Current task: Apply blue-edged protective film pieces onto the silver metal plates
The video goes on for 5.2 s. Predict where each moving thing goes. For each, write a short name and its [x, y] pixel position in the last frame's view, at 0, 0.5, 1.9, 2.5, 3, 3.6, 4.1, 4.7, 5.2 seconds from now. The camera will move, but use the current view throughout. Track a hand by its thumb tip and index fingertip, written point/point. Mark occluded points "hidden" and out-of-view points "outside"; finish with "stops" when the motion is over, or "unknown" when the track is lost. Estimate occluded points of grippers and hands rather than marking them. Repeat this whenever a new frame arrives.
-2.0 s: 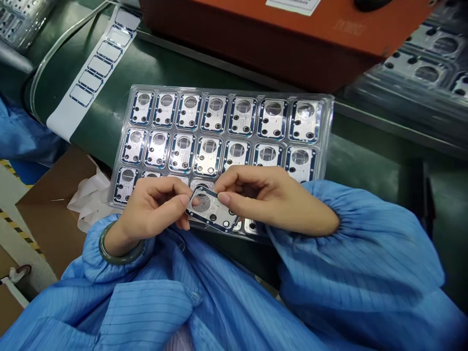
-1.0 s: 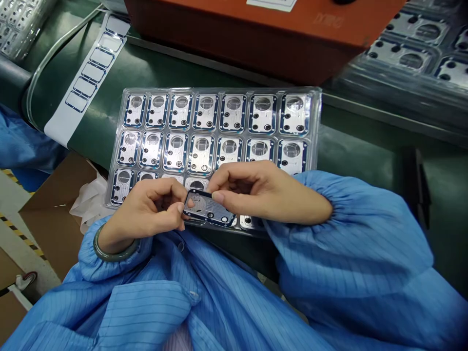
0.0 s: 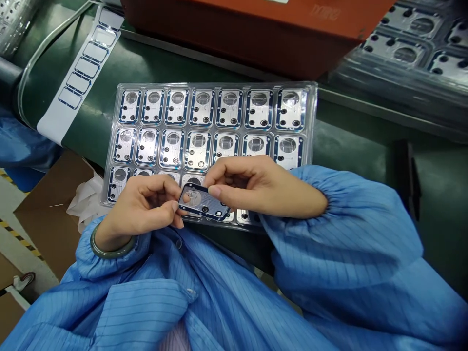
silver metal plate: [204, 203] [199, 191] [203, 147] [173, 198] [169, 188] stops
white film backing strip: [83, 72] [83, 72] [83, 72] [83, 72] [83, 72] [81, 85] [79, 91] [66, 96] [24, 94]
blue-edged film piece: hidden hidden hidden hidden hidden hidden [66, 156] [50, 161] [34, 188]
left hand: [182, 204]/[183, 205] [174, 183]/[170, 190] [146, 175]/[151, 167] [175, 177]/[175, 174] [45, 173]/[38, 170] [75, 154]/[81, 152] [68, 166]/[77, 167] [60, 172]/[58, 173] [67, 192]/[63, 187]
right hand: [208, 193]/[207, 193] [204, 178]/[205, 181] [211, 156]/[218, 141] [195, 171]/[196, 177] [194, 173]/[196, 180] stops

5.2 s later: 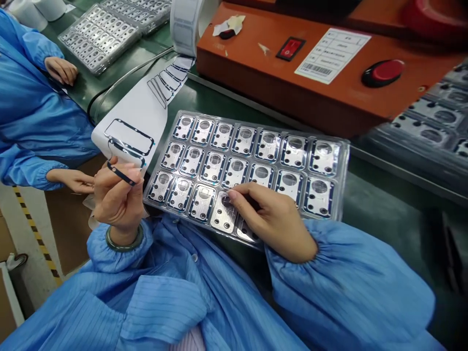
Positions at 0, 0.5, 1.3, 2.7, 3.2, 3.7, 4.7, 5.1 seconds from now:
white film backing strip: [143, 109] [133, 107] [163, 115] stops
blue-edged film piece: [123, 173] [162, 185] [224, 196] [228, 211] stops
left hand: [140, 182]/[141, 177] [143, 185]/[144, 181] [212, 202]/[221, 192] [218, 217]/[217, 219] [218, 219]/[215, 219] [219, 219]/[216, 219] [217, 219]/[214, 216] [216, 219]/[213, 216]
right hand: [232, 193]/[229, 198] [232, 193]/[228, 199] [238, 201]/[239, 205] [235, 224]/[236, 230] [234, 225]/[237, 234] [232, 223]/[235, 234] [234, 225]/[234, 234] [236, 227]/[233, 229]

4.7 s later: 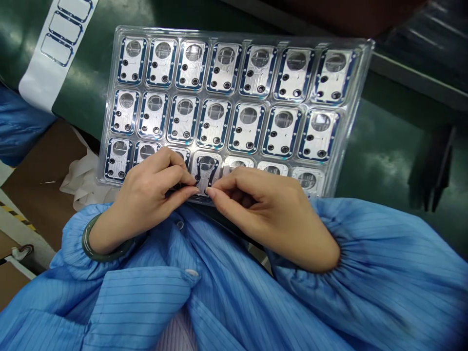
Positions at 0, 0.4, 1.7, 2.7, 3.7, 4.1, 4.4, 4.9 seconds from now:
silver metal plate: [206, 174] [206, 174] [207, 171] [228, 156] [208, 173] [202, 180] [199, 185] [196, 192]
blue-edged film piece: [206, 173] [206, 173] [206, 170] [228, 155] [208, 172] [202, 178] [199, 184] [196, 191]
left hand: [193, 186]/[191, 184] [193, 186]/[189, 183] [191, 187]/[190, 183] [206, 165]/[215, 154] [197, 171]/[203, 174] [192, 168]/[203, 168] [189, 170]/[201, 172] [182, 173]/[196, 177]
right hand: [214, 190]/[214, 201] [217, 191]/[214, 194] [213, 193]/[225, 189] [226, 183]/[232, 182] [218, 195]/[223, 200] [214, 198]/[221, 202] [211, 203]/[218, 208] [208, 214]/[212, 215]

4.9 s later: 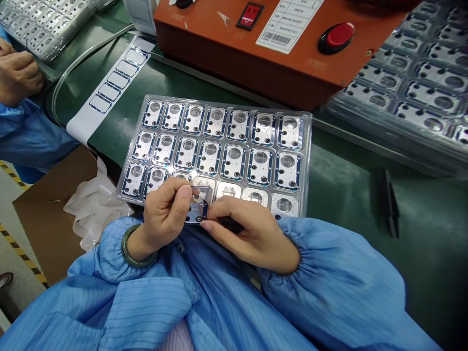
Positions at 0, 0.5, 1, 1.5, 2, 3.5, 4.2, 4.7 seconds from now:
silver metal plate: [197, 205] [195, 204] [198, 204] [198, 203] [197, 201] [207, 216] [205, 214] [203, 219]
blue-edged film piece: [197, 205] [195, 204] [198, 204] [198, 203] [197, 201] [207, 216] [205, 214] [203, 219]
left hand: [187, 190]/[197, 194] [181, 192]/[198, 191] [188, 187]/[198, 191] [191, 183]/[200, 192] [188, 182]/[198, 188] [206, 198]/[212, 206] [200, 194]/[209, 204] [205, 200]/[203, 210]
right hand: [205, 224]/[209, 225] [211, 221]/[209, 224] [212, 222]/[208, 222] [232, 205]/[221, 201] [210, 210]/[212, 221] [216, 197]/[223, 217] [211, 211]/[224, 219] [208, 213]/[217, 223]

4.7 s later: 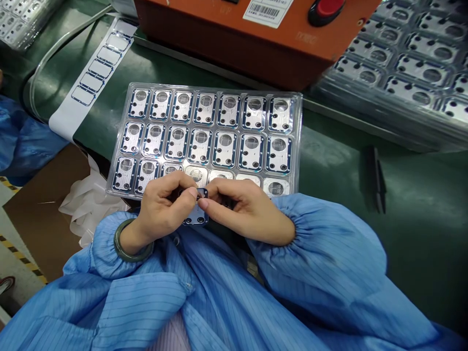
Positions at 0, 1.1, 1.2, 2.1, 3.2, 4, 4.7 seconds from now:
silver metal plate: [196, 208] [188, 180] [189, 181] [198, 185] stops
white film backing strip: [94, 80] [94, 80] [94, 80] [94, 80] [98, 77] [88, 89] [76, 111]
blue-edged film piece: [196, 208] [188, 180] [189, 181] [198, 185] stops
left hand: [197, 188]/[195, 199] [173, 165]/[180, 165] [177, 167]/[182, 166] [197, 178]/[197, 166] [86, 114]/[75, 107] [52, 154]/[61, 153] [24, 195]/[30, 191]
right hand: [200, 202]/[210, 211] [204, 205]/[205, 206] [202, 203]/[204, 207] [216, 171]/[221, 179] [211, 175]/[213, 182] [206, 176]/[210, 185] [204, 178]/[210, 185]

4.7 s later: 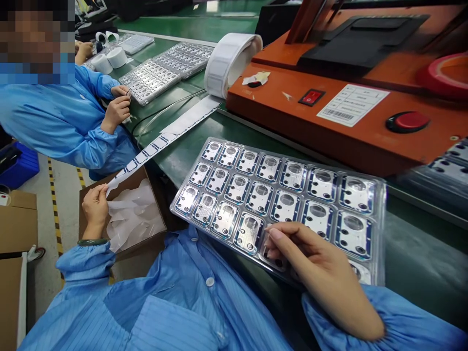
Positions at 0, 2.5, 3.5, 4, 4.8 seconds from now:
white film backing strip: [161, 142] hidden [181, 130] [196, 136] [196, 136]
blue-edged film piece: hidden hidden [138, 182] [212, 286] [258, 262]
right hand: [267, 230]/[267, 239] [268, 229]/[267, 234] [265, 230]/[265, 239] [284, 278]/[281, 276] [266, 278]/[264, 285]

